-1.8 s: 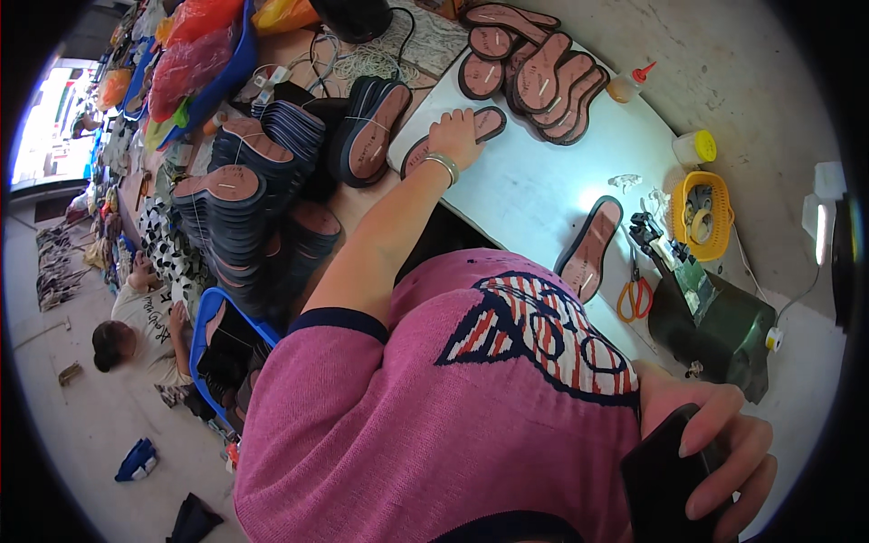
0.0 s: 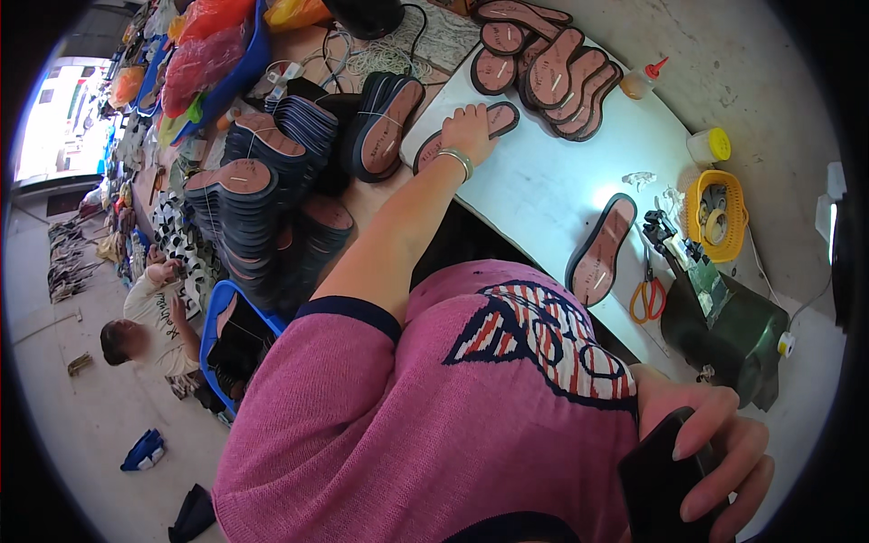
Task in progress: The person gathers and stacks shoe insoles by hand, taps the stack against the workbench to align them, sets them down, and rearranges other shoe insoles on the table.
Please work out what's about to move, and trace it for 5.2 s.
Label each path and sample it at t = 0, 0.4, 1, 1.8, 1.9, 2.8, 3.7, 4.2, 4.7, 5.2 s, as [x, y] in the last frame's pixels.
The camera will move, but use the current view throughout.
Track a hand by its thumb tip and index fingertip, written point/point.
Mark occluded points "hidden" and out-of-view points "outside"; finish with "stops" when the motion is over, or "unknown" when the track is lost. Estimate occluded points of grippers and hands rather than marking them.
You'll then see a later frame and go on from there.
black smartphone: [665, 485] [663, 479] [667, 480] [669, 473] [666, 474] [652, 482] [624, 492] [629, 506] [638, 512] [648, 508]
right hand: outside outside [696, 542]/outside [699, 540]/outside [695, 534]/[708, 536] outside/[687, 540] outside outside outside outside

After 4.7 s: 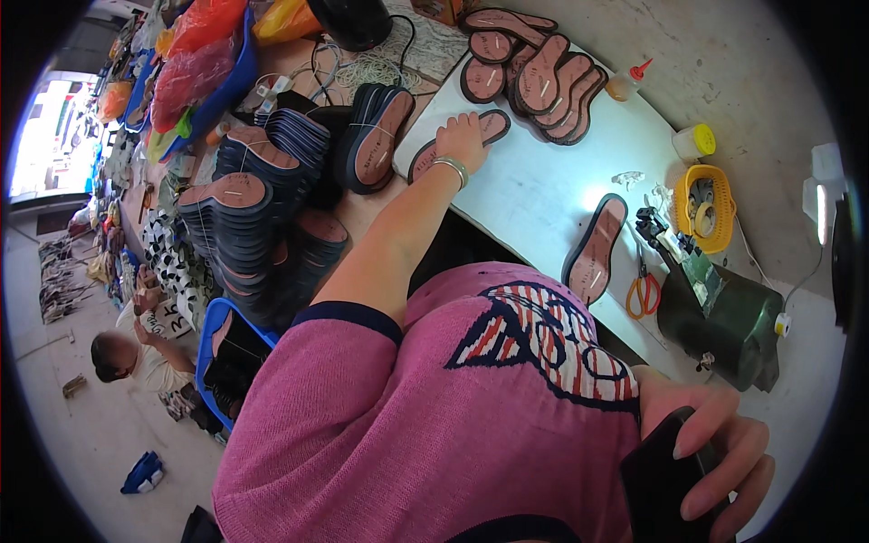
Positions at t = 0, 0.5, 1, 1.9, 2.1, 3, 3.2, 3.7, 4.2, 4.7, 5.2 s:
black smartphone: [667, 485] [676, 480] [680, 477] [684, 481] [686, 479] [676, 513] [673, 515] [673, 501] [614, 506] [548, 488] [575, 483]
right hand: outside [712, 542]/[719, 542] [716, 539]/[719, 541] outside [648, 541]/[703, 542] outside outside [631, 540]/outside outside outside outside

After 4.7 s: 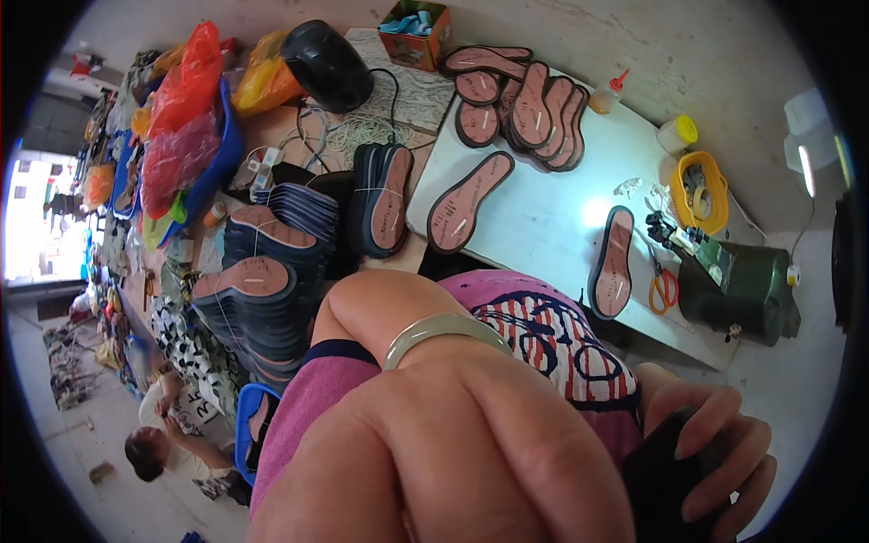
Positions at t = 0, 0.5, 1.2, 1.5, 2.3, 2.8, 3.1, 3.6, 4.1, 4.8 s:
stack of pink insoles with black edges: [547, 117] [547, 117] [547, 117] [547, 117] [547, 117] [550, 121] [572, 134] [579, 136] [584, 147] [580, 141]
black smartphone: [667, 483] [678, 473] [684, 456] [691, 459] [708, 457] [728, 436] [730, 435] [744, 416] [748, 422] [761, 416]
left hand: outside [457, 138]/[471, 146] [545, 216]/[546, 233] [566, 224]/[566, 240] [562, 186]/[560, 188] [539, 125]/[508, 104] [561, 141]/[535, 110] [576, 139]/[551, 104] [585, 130]/[563, 121] [576, 125]/[555, 121]
right hand: outside outside [661, 519]/[715, 520] [660, 527]/[722, 527] unknown

